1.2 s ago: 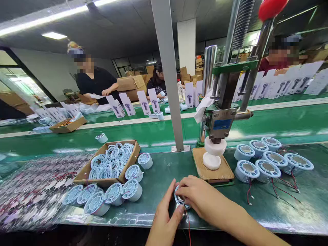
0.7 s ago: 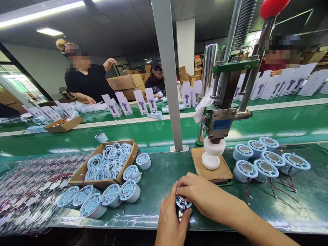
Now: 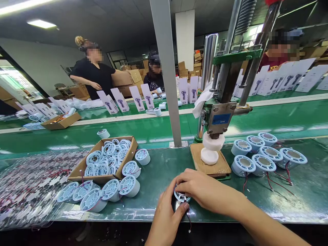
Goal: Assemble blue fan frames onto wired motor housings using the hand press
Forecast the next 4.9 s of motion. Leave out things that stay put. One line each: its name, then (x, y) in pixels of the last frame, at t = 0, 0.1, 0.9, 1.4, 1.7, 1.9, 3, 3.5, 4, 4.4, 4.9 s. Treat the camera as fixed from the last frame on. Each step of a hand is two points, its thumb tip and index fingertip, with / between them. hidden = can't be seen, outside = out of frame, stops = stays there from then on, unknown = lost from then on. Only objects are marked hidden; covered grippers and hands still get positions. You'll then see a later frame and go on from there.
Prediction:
blue wired motor housing: (181, 194) (182, 194) (181, 196) (184, 195) (183, 195) (183, 193) (186, 190) (200, 199) (196, 192) (199, 195) (201, 196)
blue ring fan frame: hidden hidden hidden hidden hidden hidden hidden hidden (97, 157) (176, 192) (177, 188)
left hand: (183, 203)/(177, 179) (183, 203)/(178, 180) (182, 202)/(179, 181) (187, 202)/(184, 181) (187, 202)/(182, 180) (187, 201)/(183, 180) (183, 201)/(178, 178) (148, 196)/(150, 178) (100, 155)/(100, 156) (164, 193)/(171, 194) (177, 197)/(174, 173)
right hand: (186, 193)/(178, 198) (186, 194)/(178, 197) (185, 197)/(183, 195) (191, 197)/(182, 196) (196, 196)/(183, 196) (196, 195)/(184, 196) (181, 155)/(190, 171) (196, 205)/(193, 187) (198, 204)/(190, 185) (201, 206)/(192, 186) (203, 206)/(196, 186)

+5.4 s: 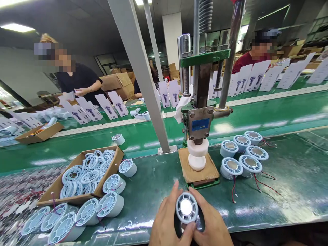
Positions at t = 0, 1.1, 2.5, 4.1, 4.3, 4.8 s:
blue wired motor housing: (187, 211) (198, 161) (195, 160) hidden (264, 184) (264, 184)
blue wired motor housing: (118, 139) (118, 139) (118, 139) (118, 139) (159, 191) (171, 218)
blue ring fan frame: (187, 207) (198, 157) (196, 157) hidden (267, 181) (267, 181)
blue ring fan frame: hidden hidden hidden (78, 171) (133, 202) (153, 212)
left hand: (185, 223)/(177, 183) (204, 158)/(199, 145) (127, 134)/(125, 125) (84, 171)/(88, 168) (125, 191)/(129, 186) (156, 228)/(155, 198)
right hand: (195, 220)/(189, 192) outside/(242, 22) (194, 159)/(206, 139) (185, 198)/(176, 185) (166, 193)/(155, 182) (180, 210)/(173, 195)

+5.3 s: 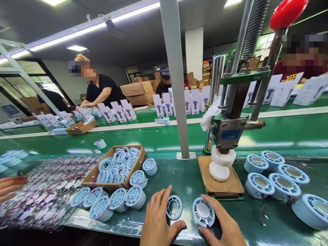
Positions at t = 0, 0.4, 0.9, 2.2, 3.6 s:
blue wired motor housing: (203, 213) (202, 215) (203, 214) (199, 211) (216, 167)
blue ring fan frame: (174, 207) (202, 213) (202, 215) (199, 209) (217, 163)
press lever with red knob: (288, 12) (288, 12) (288, 12) (288, 12) (295, 0)
left hand: (177, 224)/(171, 188) (197, 225)/(189, 188) (210, 223)/(198, 190) (201, 215)/(197, 191) (156, 167)/(162, 164)
right hand: (207, 223)/(201, 200) (209, 224)/(203, 198) (208, 223)/(206, 196) (214, 213)/(225, 226) outside/(278, 10)

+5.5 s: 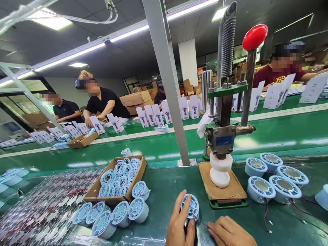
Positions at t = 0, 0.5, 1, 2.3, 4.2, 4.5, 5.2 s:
blue wired motor housing: (190, 207) (191, 207) (188, 208) (205, 218) hidden hidden (193, 213)
blue ring fan frame: hidden hidden (123, 171) (191, 215) (190, 175) stops
silver metal disc with red wires: hidden hidden hidden hidden (34, 203) (130, 221) (223, 225)
left hand: (188, 217)/(190, 197) (190, 229)/(184, 187) (131, 169)/(128, 170) (189, 223)/(177, 192) (54, 191)/(53, 195) (127, 199)/(132, 204) (198, 226)/(191, 198)

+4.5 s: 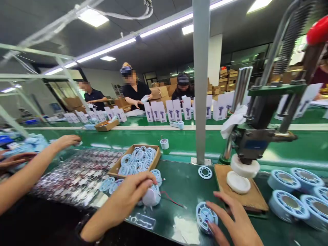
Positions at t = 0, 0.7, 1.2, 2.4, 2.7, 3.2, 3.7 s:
blue wired motor housing: hidden (206, 206) (206, 211) (206, 214) (206, 213) (206, 211) (207, 210)
silver metal disc with red wires: (152, 195) (237, 225) (241, 229) (207, 212) (207, 212) (207, 209) (208, 207)
left hand: (150, 176)/(153, 182) (210, 218)/(205, 192) (206, 227)/(202, 191) (208, 222)/(202, 195) (210, 224)/(203, 195) (206, 227)/(202, 194) (206, 224)/(197, 188)

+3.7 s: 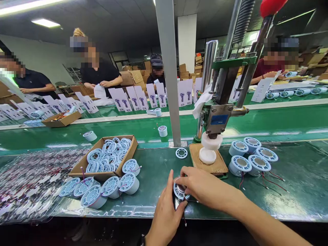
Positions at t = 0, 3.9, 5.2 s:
blue wired motor housing: (181, 190) (196, 192) (196, 191)
blue ring fan frame: (181, 153) (179, 154) (196, 188)
silver metal disc with red wires: (181, 187) (195, 190) (196, 187)
left hand: (181, 202)/(172, 173) (182, 159)/(180, 154) (194, 201)/(193, 174)
right hand: (186, 190)/(177, 187) (196, 203)/(190, 184) (202, 204)/(194, 175)

